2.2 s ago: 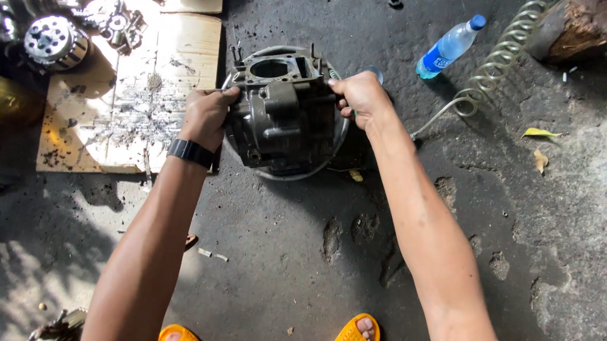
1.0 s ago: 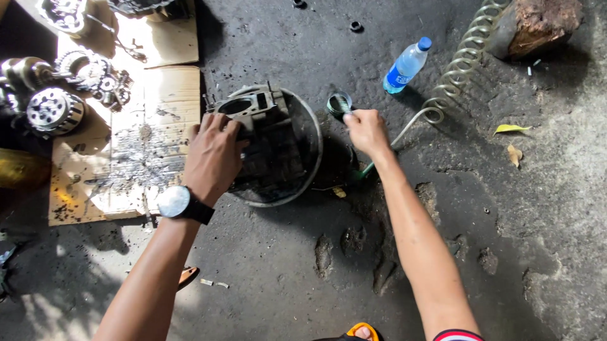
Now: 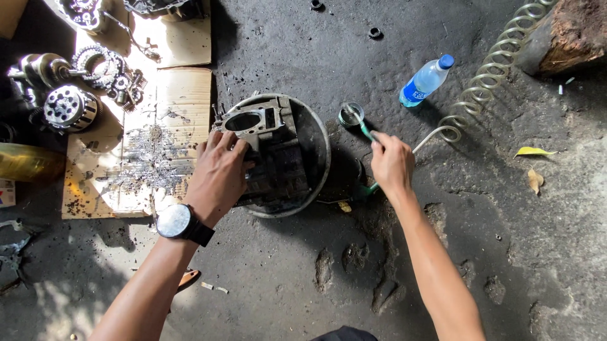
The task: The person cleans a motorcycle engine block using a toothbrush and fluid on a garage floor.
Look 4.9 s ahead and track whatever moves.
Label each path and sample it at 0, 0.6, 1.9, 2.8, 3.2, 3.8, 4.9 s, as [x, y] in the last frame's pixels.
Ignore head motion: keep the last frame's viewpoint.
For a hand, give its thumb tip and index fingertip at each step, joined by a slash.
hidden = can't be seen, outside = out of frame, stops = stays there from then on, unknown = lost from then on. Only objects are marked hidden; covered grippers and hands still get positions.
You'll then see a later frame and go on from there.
dark metal engine block: [263, 154] [271, 151] [275, 150] [271, 152] [268, 159] [259, 158] [260, 158]
green toothbrush: [364, 128] [306, 129] [302, 121] [300, 130] [276, 146] [264, 146] [282, 152]
left hand: [241, 165]/[240, 148] [246, 163]/[248, 145] [247, 169]/[250, 147] [242, 170]/[248, 144] [247, 170]/[249, 139] [247, 166]/[244, 150] [245, 157]/[240, 144]
right hand: [377, 144]/[375, 136] [330, 141]/[325, 150] [323, 136]/[315, 136] [321, 147]/[313, 149] [291, 171]/[286, 170] [285, 163]/[279, 158] [288, 184]/[285, 173]

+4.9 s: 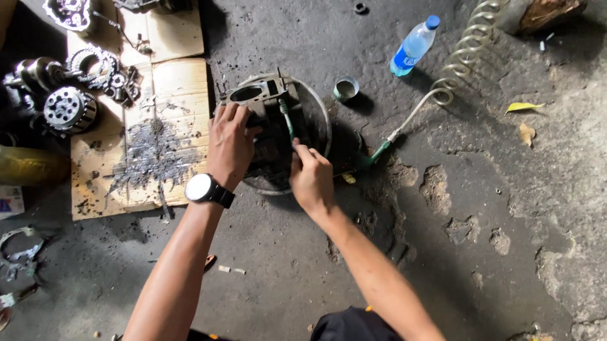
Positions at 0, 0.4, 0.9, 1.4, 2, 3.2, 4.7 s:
dark metal engine block: [267, 131] [274, 136] [277, 128] [274, 121] [276, 117] [274, 120] [265, 123]
green toothbrush: [288, 123] [291, 127] [304, 106] [308, 102] [315, 97] [321, 100] [307, 115]
left hand: [253, 130]/[248, 117] [252, 128]/[251, 114] [250, 131]/[256, 114] [255, 123]/[263, 107] [256, 124]/[264, 105] [259, 126]/[265, 107] [260, 126]/[261, 109]
right hand: [297, 154]/[293, 144] [295, 153]/[293, 146] [326, 96]/[327, 97] [325, 95]/[335, 100] [331, 90]/[340, 93] [342, 100]/[347, 100] [307, 139]/[305, 149]

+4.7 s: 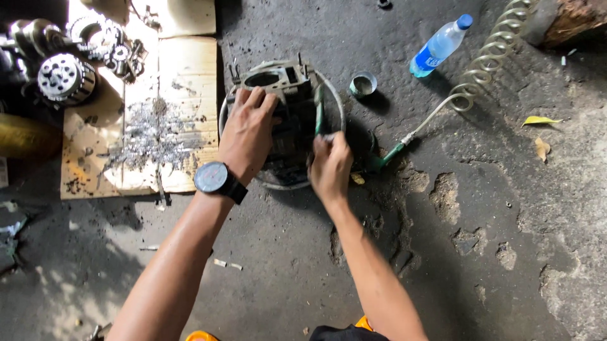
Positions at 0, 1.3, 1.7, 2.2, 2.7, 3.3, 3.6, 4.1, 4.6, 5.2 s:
dark metal engine block: [275, 121] [281, 125] [285, 125] [277, 115] [277, 114] [287, 116] [286, 118] [286, 123] stops
green toothbrush: [320, 116] [308, 119] [326, 91] [314, 83] [319, 90] [330, 88] [347, 119] [324, 123] [331, 140] [340, 131]
left hand: [270, 124]/[272, 107] [271, 121]/[273, 108] [265, 123]/[274, 105] [262, 127]/[270, 103] [257, 129]/[271, 101] [267, 125]/[274, 101] [262, 120]/[272, 99] [258, 122]/[271, 104] [259, 120]/[272, 102] [266, 120]/[269, 107]
right hand: [317, 141]/[314, 152] [316, 138]/[318, 149] [345, 76]/[347, 77] [328, 61]/[331, 62] [336, 67]/[338, 67] [342, 74]/[343, 74] [370, 125]/[366, 128] [343, 137]/[340, 135] [347, 142]/[345, 138] [354, 133]/[353, 129]

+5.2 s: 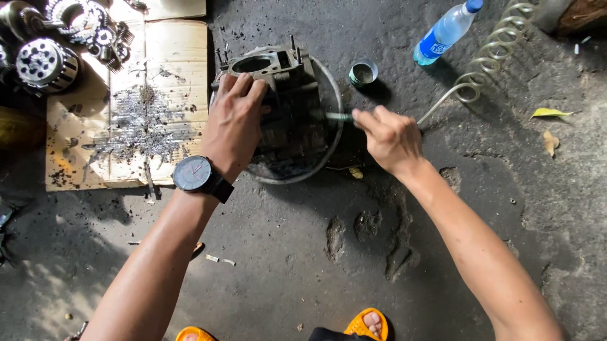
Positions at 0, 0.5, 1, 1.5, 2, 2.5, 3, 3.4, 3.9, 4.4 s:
dark metal engine block: [277, 112] [284, 106] [287, 105] [295, 100] [289, 92] [286, 99] [276, 103] [276, 100] [273, 107] [283, 105]
green toothbrush: [341, 117] [301, 129] [300, 133] [292, 113] [301, 98] [298, 116] [286, 83] [287, 86] [289, 102] [295, 117]
left hand: [257, 107]/[260, 92] [262, 103]/[266, 87] [256, 103]/[266, 83] [265, 104]/[271, 83] [260, 105]/[271, 81] [260, 102]/[269, 80] [262, 101]/[266, 83] stops
right hand: [357, 119]/[356, 115] [312, 161]/[305, 151] [313, 161]/[309, 152] [304, 149]/[295, 148] [318, 124]/[307, 123] [308, 139]/[302, 132] [308, 118]/[301, 94] [312, 127]/[300, 100] [310, 130]/[299, 121] [308, 155]/[301, 136]

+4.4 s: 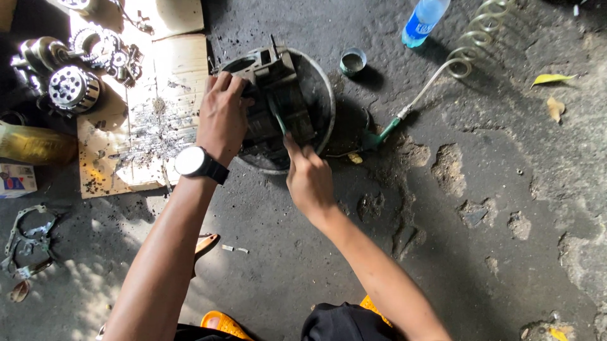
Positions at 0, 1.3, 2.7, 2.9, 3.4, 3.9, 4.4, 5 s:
green toothbrush: [278, 117] [291, 113] [319, 89] [314, 93] [298, 115] [323, 137] [368, 66] [370, 61]
right hand: [294, 152]/[286, 134] [313, 141]/[301, 125] [334, 90]/[336, 90] [334, 91]/[337, 92] [316, 131]/[313, 138] [331, 154]/[329, 145] [383, 70]/[380, 72] [384, 66]/[380, 64]

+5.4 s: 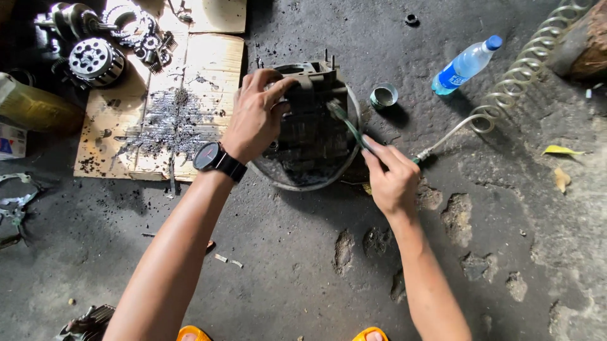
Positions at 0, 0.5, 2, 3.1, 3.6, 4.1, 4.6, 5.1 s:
green toothbrush: [351, 127] [325, 106] [310, 107] [321, 101] [332, 107] [328, 99] [311, 87] [333, 101]
left hand: [284, 105]/[294, 80] [286, 134]/[267, 118] [284, 136]/[266, 126] [282, 135]/[263, 124] [282, 135]/[263, 125] [283, 137]/[266, 123] [284, 137]/[266, 123] [285, 138]/[265, 128]
right hand: [370, 150]/[371, 134] [358, 118]/[349, 116] [350, 89]/[334, 101] [360, 100]/[345, 104] [352, 115]/[349, 117] [348, 112]/[341, 107] [346, 99]/[336, 91] [354, 124]/[345, 115]

